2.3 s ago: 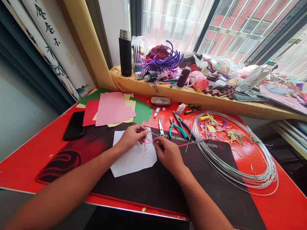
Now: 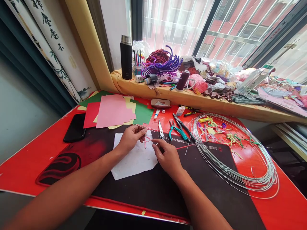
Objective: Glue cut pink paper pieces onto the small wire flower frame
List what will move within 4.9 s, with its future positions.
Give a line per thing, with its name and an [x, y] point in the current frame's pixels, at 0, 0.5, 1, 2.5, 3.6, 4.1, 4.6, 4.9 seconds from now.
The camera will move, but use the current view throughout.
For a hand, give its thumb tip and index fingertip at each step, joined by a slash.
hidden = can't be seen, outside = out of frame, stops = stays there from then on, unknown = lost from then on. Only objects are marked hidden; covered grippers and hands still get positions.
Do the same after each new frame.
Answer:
left hand: [150, 129]/[146, 132] [149, 128]/[146, 130] [150, 128]/[146, 131] [152, 131]/[150, 135] [142, 130]/[137, 133] [139, 130]/[136, 134] [121, 116]/[121, 113] [122, 124]/[120, 114]
right hand: [154, 145]/[150, 141] [153, 145]/[150, 141] [153, 145]/[149, 142] [162, 136]/[162, 141] [161, 137]/[159, 138] [158, 140]/[155, 140] [156, 142]/[152, 142] [154, 144]/[151, 142]

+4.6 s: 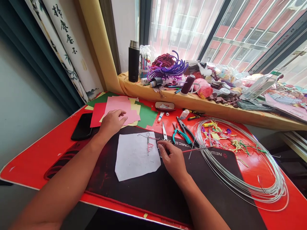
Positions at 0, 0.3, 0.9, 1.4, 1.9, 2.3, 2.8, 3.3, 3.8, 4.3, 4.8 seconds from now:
large pink paper sheet: [120, 109] [120, 110] [120, 108] [122, 105] [149, 109] [170, 131] [179, 129] [149, 104] [162, 117] [166, 114] [166, 118]
left hand: [126, 117]/[126, 115] [126, 125]/[125, 115] [124, 119]/[126, 118] [118, 115]/[122, 114] [126, 116]/[125, 118] [143, 129]/[143, 132] [143, 127]/[141, 136] [134, 115]/[130, 118] [143, 119]/[139, 121] [146, 117]/[142, 118] [148, 117]/[146, 119]
right hand: [160, 145]/[156, 144] [158, 146]/[155, 144] [156, 148]/[153, 147] [155, 150]/[151, 148] [159, 143]/[156, 141] [168, 136]/[164, 152] [173, 135]/[171, 149] [163, 140]/[158, 139] [159, 143]/[154, 141] [158, 144]/[153, 143] [158, 145]/[153, 145]

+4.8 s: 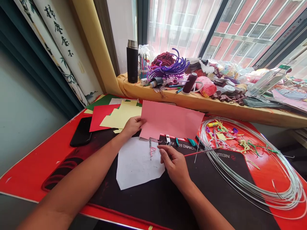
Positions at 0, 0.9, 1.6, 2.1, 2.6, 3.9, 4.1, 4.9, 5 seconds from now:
large pink paper sheet: [169, 121] [170, 122] [171, 122] [171, 122] [170, 121] [165, 121] [156, 124] [129, 103] [129, 102]
left hand: [150, 120]/[147, 121] [150, 120]/[148, 122] [150, 121]/[148, 123] [151, 121]/[148, 123] [151, 120]/[147, 123] [148, 124]/[146, 122] [136, 124]/[136, 120] [134, 115]/[130, 111] [133, 115]/[130, 111]
right hand: [161, 149]/[156, 149] [158, 152]/[153, 150] [157, 153]/[152, 150] [156, 153]/[152, 151] [156, 153]/[152, 151] [162, 148]/[164, 160] [156, 155]/[155, 165] [163, 151]/[164, 143] [164, 150]/[165, 144]

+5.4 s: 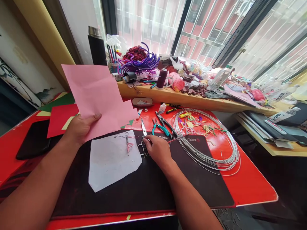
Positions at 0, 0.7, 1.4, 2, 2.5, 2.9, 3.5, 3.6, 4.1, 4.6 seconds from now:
large pink paper sheet: [98, 99] [101, 101] [101, 102] [91, 100] [80, 95] [78, 93] [84, 93] stops
metal scissors: [144, 132] [143, 133] [147, 132] [144, 133] [134, 132] [130, 133] [132, 131] stops
left hand: [103, 113]/[100, 109] [104, 113]/[101, 111] [101, 113]/[99, 111] [97, 112]/[94, 110] [88, 109]/[84, 110] [83, 109]/[81, 110] [88, 109]/[86, 110] stops
right hand: [145, 139]/[144, 139] [142, 146]/[142, 138] [145, 144]/[144, 138] [141, 138]/[144, 134] [135, 143]/[137, 134] [131, 149]/[132, 134] [133, 147]/[135, 133] stops

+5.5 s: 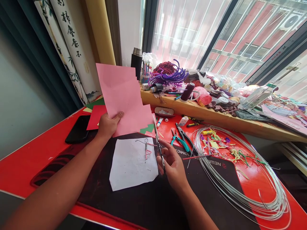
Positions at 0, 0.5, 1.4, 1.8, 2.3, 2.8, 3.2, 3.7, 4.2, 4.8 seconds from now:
large pink paper sheet: [122, 100] [122, 100] [122, 100] [121, 100] [124, 103] [124, 103] [127, 104] [127, 104] [119, 108] [117, 117]
metal scissors: [158, 140] [158, 140] [158, 141] [158, 141] [158, 142] [158, 142] [159, 143] [159, 143] [161, 141] [169, 138]
left hand: [123, 112]/[120, 113] [123, 112]/[121, 113] [123, 112]/[120, 113] [123, 112]/[119, 112] [125, 113]/[123, 113] [126, 113]/[123, 113] [126, 114]/[124, 113] [126, 115]/[124, 114] [116, 116]/[112, 114] [150, 132]/[154, 132]
right hand: [156, 155]/[158, 141] [156, 155]/[157, 142] [157, 154]/[158, 142] [157, 154]/[158, 142] [157, 154]/[158, 142] [157, 154]/[158, 142] [157, 153]/[158, 142] [156, 153]/[157, 143] [158, 151]/[159, 141] [163, 148]/[167, 138]

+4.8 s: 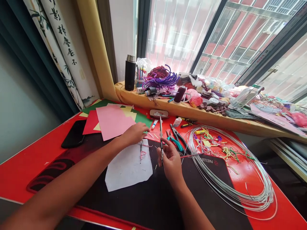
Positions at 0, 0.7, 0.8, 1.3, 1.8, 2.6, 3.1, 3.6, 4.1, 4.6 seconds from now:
metal scissors: [161, 139] [159, 139] [159, 139] [153, 130] [144, 131] [145, 129] [148, 128] stops
small pink paper strip: [149, 136] [151, 136] [151, 137] [142, 133] [136, 157] [135, 168] [135, 168] [135, 168] [133, 168] [133, 168]
long red-wrapped wire stem: [189, 155] [189, 155] [189, 155] [189, 155] [189, 155] [189, 155] [189, 155] [191, 154] [204, 122] [219, 138]
left hand: [144, 134]/[148, 134] [150, 134]/[150, 134] [149, 135]/[150, 135] [145, 131]/[144, 132] [136, 158]/[136, 160] [134, 169]/[136, 171] [135, 170]/[134, 172] [136, 170]/[133, 172] [135, 160]/[133, 158] [176, 125]/[175, 118]
right hand: [155, 148]/[159, 139] [155, 149]/[157, 139] [155, 149]/[157, 139] [153, 143]/[153, 133] [151, 141]/[148, 134] [153, 138]/[152, 137] [195, 146]/[191, 143] [194, 156]/[191, 155] [199, 127]/[201, 131] [214, 138]/[209, 142]

